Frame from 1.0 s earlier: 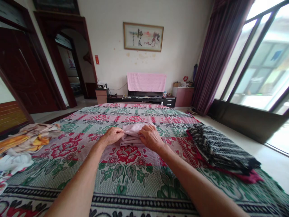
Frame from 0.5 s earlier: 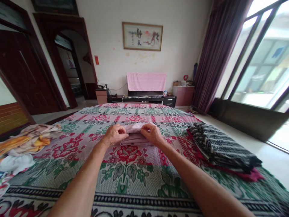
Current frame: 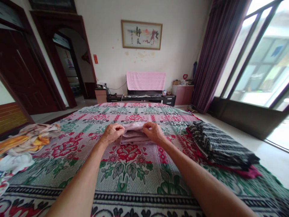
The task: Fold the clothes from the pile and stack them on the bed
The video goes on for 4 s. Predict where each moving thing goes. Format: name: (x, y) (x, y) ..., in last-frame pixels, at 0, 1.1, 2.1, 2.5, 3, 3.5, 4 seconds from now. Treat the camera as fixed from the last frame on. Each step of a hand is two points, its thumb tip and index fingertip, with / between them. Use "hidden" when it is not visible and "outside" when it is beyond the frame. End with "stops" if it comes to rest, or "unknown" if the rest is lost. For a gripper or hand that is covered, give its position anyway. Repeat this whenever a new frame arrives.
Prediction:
pale pink garment: (135, 133) (137, 133) (140, 134) (133, 137) (134, 138) (136, 141) (135, 141)
left hand: (123, 130)/(124, 133) (126, 139)/(128, 134) (125, 135)/(123, 138) (118, 130)/(117, 129) (122, 133)/(115, 129) (123, 129)/(117, 123) (123, 138)/(122, 126)
right hand: (144, 129)/(142, 130) (150, 128)/(147, 129) (151, 134)/(155, 129) unknown

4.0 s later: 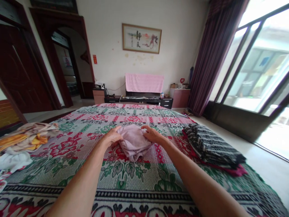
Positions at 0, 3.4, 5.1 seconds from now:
pale pink garment: (133, 142) (186, 128) (190, 127)
peach garment with orange flower print: (28, 137) hidden outside
right hand: (145, 135)/(140, 130) (190, 122)/(187, 122) (131, 139)/(127, 139)

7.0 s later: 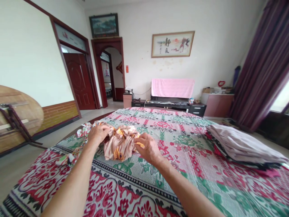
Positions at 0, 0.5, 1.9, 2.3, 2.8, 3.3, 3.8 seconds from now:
peach garment with orange flower print: (121, 142) (120, 141) (146, 143) (149, 143) (160, 146) (158, 148) (157, 143)
left hand: (110, 129)/(109, 130) (110, 132)/(112, 132) (129, 138)/(131, 140) (130, 137)/(131, 138) (132, 130)/(134, 129) (129, 134)/(133, 133) (124, 128)/(128, 125)
right hand: (137, 144)/(134, 143) (137, 140)/(133, 141) (165, 152)/(162, 147) (176, 144)/(170, 142) (184, 134)/(179, 136) (183, 146)/(178, 139) (187, 144)/(188, 147)

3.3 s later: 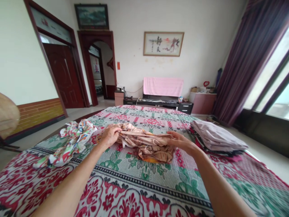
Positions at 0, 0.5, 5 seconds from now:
peach garment with orange flower print: (145, 143) (144, 139) (142, 91)
left hand: (117, 132)/(122, 130) (112, 126)/(117, 123) (60, 31)/(51, 13)
right hand: (168, 141)/(165, 135) (172, 138)/(173, 141) unknown

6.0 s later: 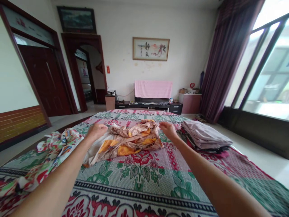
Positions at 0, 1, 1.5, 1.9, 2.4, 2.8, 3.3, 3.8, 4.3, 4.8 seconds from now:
peach garment with orange flower print: (130, 140) (127, 140) (137, 140) (137, 140) (136, 140) (136, 140) (139, 136) (138, 136) (137, 136) (137, 139)
right hand: (161, 127)/(158, 125) (154, 146)/(152, 147) unknown

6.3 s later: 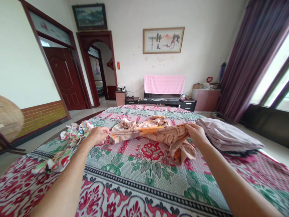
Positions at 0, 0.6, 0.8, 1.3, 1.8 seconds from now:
left hand: (107, 135)/(109, 135) (118, 137)/(115, 140) (121, 143)/(115, 146) (114, 134)/(112, 137) (108, 121)/(108, 122)
right hand: (185, 125)/(182, 127) (183, 132)/(181, 132) (182, 132)/(180, 132) (183, 128)/(182, 130) (187, 122)/(186, 122)

